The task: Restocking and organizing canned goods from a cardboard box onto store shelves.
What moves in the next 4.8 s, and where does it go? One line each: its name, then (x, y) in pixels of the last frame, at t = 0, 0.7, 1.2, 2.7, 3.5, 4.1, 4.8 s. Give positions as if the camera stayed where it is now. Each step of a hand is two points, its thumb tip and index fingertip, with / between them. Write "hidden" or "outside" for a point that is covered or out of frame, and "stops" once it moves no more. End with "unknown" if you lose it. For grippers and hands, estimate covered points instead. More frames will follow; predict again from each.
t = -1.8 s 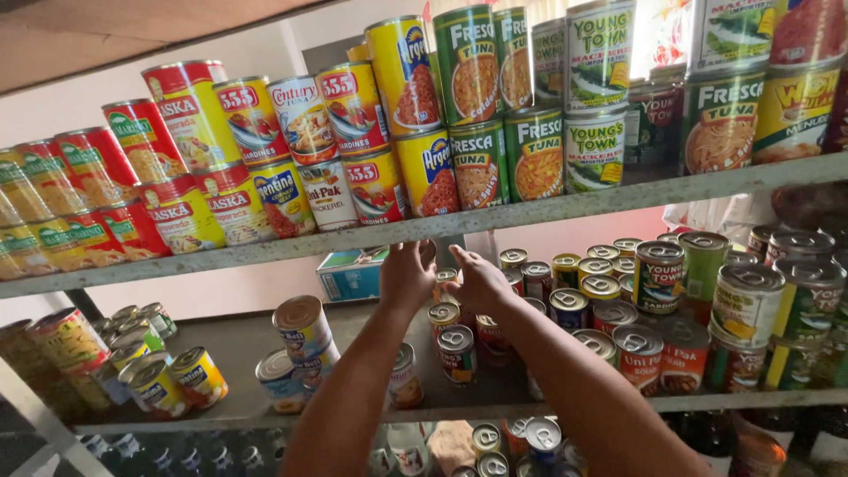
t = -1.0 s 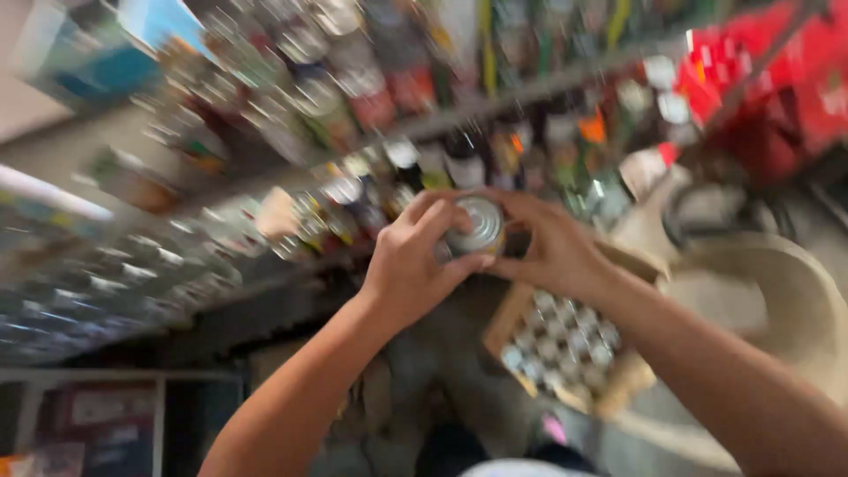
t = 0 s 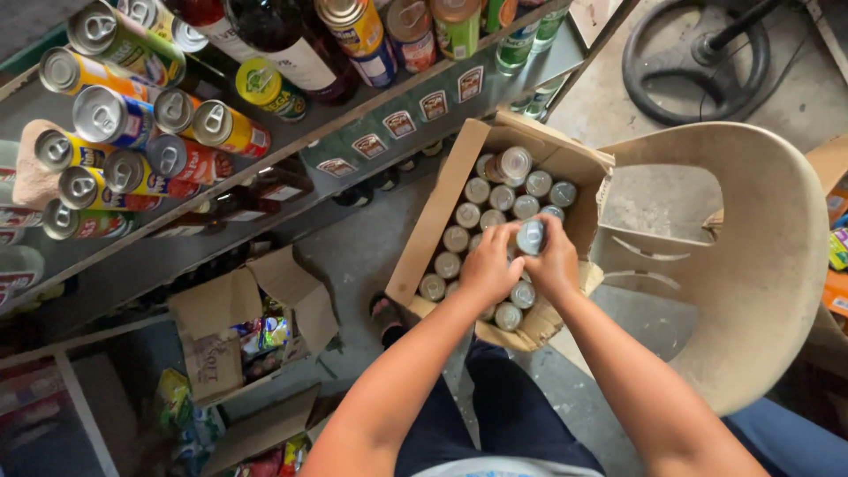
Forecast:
small yellow-label can: (530, 238) (517, 114) (504, 145) stops
left hand: (523, 261)/(516, 229) (496, 187)/(493, 164) (506, 200)/(505, 168) outside outside outside outside
right hand: (519, 247)/(536, 219) (509, 175)/(531, 144) (519, 188)/(555, 152) outside outside outside outside

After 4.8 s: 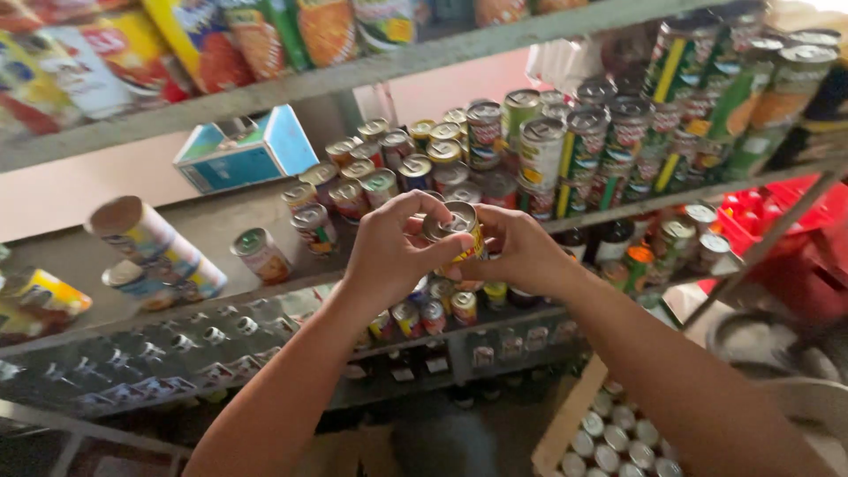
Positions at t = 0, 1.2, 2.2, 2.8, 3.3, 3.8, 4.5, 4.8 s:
small yellow-label can: (453, 235) (674, 383) stops
small yellow-label can: hidden hidden hidden hidden hidden hidden (314, 109) (338, 112)
left hand: (467, 241)/(443, 227) (664, 407)/(656, 383) (637, 364)/(639, 350) (370, 157)/(365, 146) (323, 138)/(323, 136) (335, 137)/(326, 116) (331, 126)/(314, 105) (339, 123)/(329, 95)
right hand: (456, 271)/(451, 238) (659, 393)/(681, 374) (644, 355)/(644, 341) (389, 172)/(379, 149) (351, 152)/(359, 145) (336, 169)/(342, 143) (333, 165)/(348, 132) (347, 150)/(366, 106)

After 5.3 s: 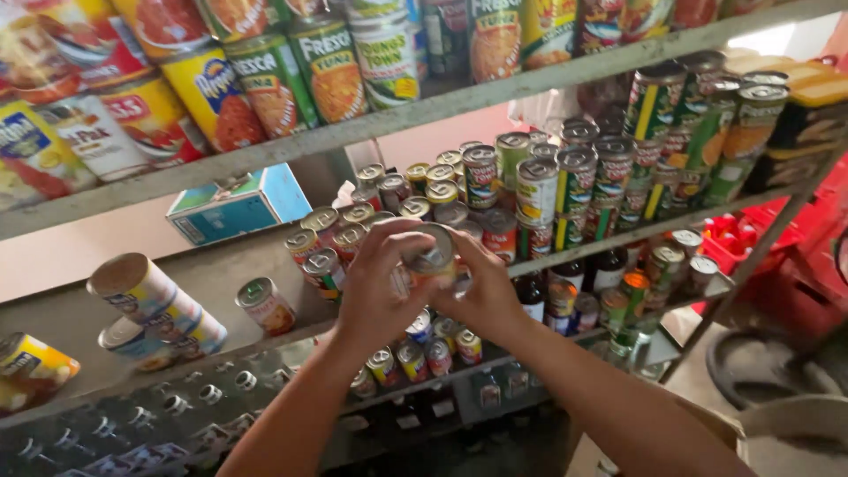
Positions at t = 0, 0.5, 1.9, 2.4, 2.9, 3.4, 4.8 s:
small yellow-label can: (429, 256) (641, 418) (716, 408) (708, 420) stops
left hand: (438, 277)/(422, 243) (640, 424)/(626, 395) (700, 446)/(697, 424) outside (569, 398)/(573, 371) (374, 307)/(361, 282) (376, 287)/(376, 258)
right hand: (428, 287)/(433, 231) (637, 471)/(633, 426) (690, 458)/(695, 444) outside (586, 387)/(575, 374) (410, 297)/(402, 283) (400, 285)/(385, 266)

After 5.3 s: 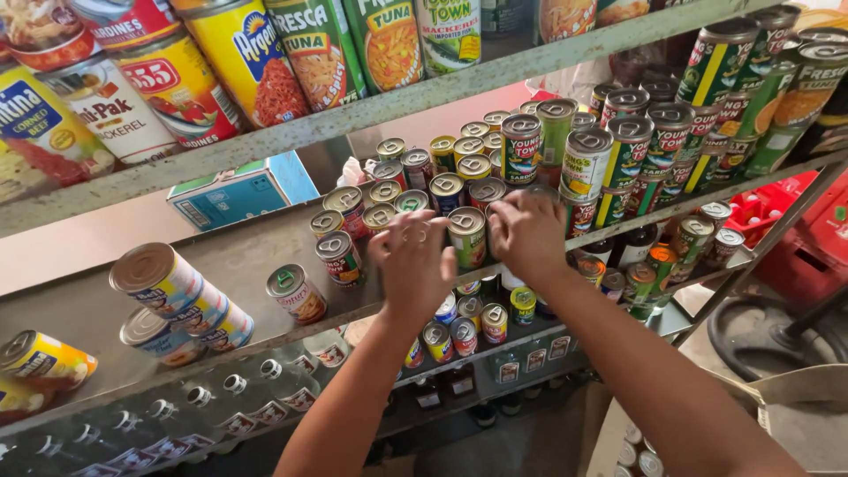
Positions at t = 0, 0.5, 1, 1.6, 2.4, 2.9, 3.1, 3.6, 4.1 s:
red Uni-Pak squid can: (540, 211) (540, 211) (540, 211) (539, 211) (578, 225) (726, 385) (692, 427) (633, 403) (631, 393)
white-label can with gold lid: (421, 249) (412, 246) (404, 243) stops
red Uni-Pak squid can: (505, 225) (502, 228) (494, 228) (483, 228) (472, 217) stops
left hand: (450, 252)/(440, 224) (459, 244)/(443, 216) (475, 257)/(483, 213) (487, 243)/(482, 210) (556, 260)/(564, 206) (720, 398)/(734, 352) (695, 440)/(696, 402) (645, 436)/(625, 395) (641, 423)/(618, 385)
right hand: (498, 221)/(496, 204) (505, 241)/(493, 218) (478, 240)/(480, 223) (521, 235)/(533, 203) (570, 248)/(594, 233) (731, 401)/(749, 350) (700, 440)/(706, 403) (634, 406)/(642, 381) (628, 395)/(641, 372)

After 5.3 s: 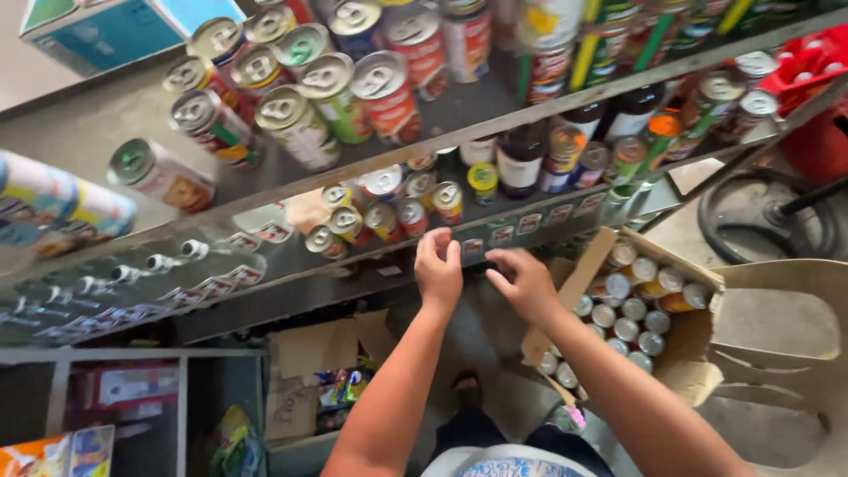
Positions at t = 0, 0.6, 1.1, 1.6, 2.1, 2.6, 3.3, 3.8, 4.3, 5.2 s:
small red-label can: (413, 217) (417, 211) (413, 220) (495, 256) (693, 335) (676, 291) hidden hidden hidden hidden
left hand: (455, 243)/(450, 234) (428, 244)/(416, 216) (423, 246)/(418, 232) (482, 275)/(469, 246) (665, 354)/(671, 318) (651, 326)/(650, 296) (634, 314)/(630, 292) (418, 226)/(417, 218) (382, 191)/(379, 181) (373, 175)/(360, 172)
right hand: (493, 273)/(493, 255) (426, 243)/(419, 209) (423, 233)/(420, 215) (487, 278)/(505, 261) (676, 345)/(698, 336) (663, 300)/(681, 295) (654, 292)/(668, 278) (451, 249)/(449, 228) (389, 205)/(378, 175) (395, 214)/(390, 179)

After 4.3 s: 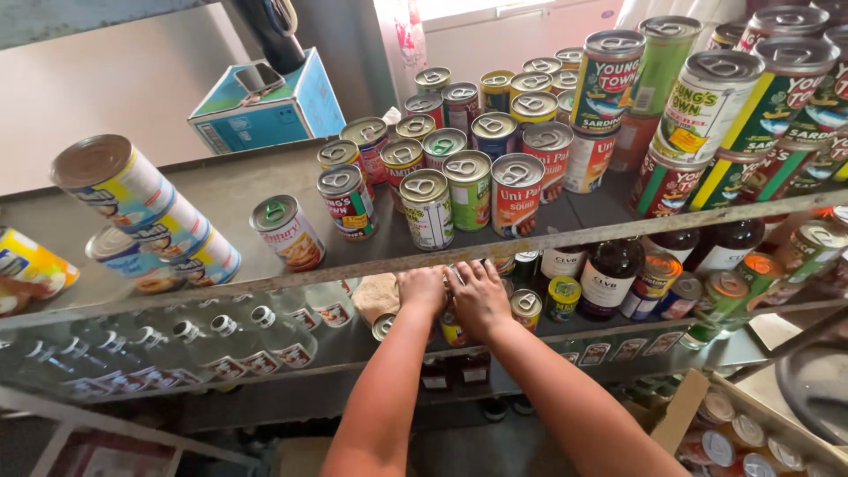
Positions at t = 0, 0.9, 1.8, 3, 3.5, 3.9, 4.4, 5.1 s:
small red can with silver lid: hidden hidden (621, 450) outside outside stops
left hand: (444, 283)/(442, 273) (437, 267)/(424, 263) outside/(614, 467) outside/(749, 472) outside outside/(736, 468) (508, 344)/(497, 317) (498, 331)/(482, 303)
right hand: (454, 296)/(449, 265) (457, 307)/(458, 272) outside/(642, 424) outside outside outside/(788, 468) (512, 335)/(531, 295) (474, 300)/(499, 283)

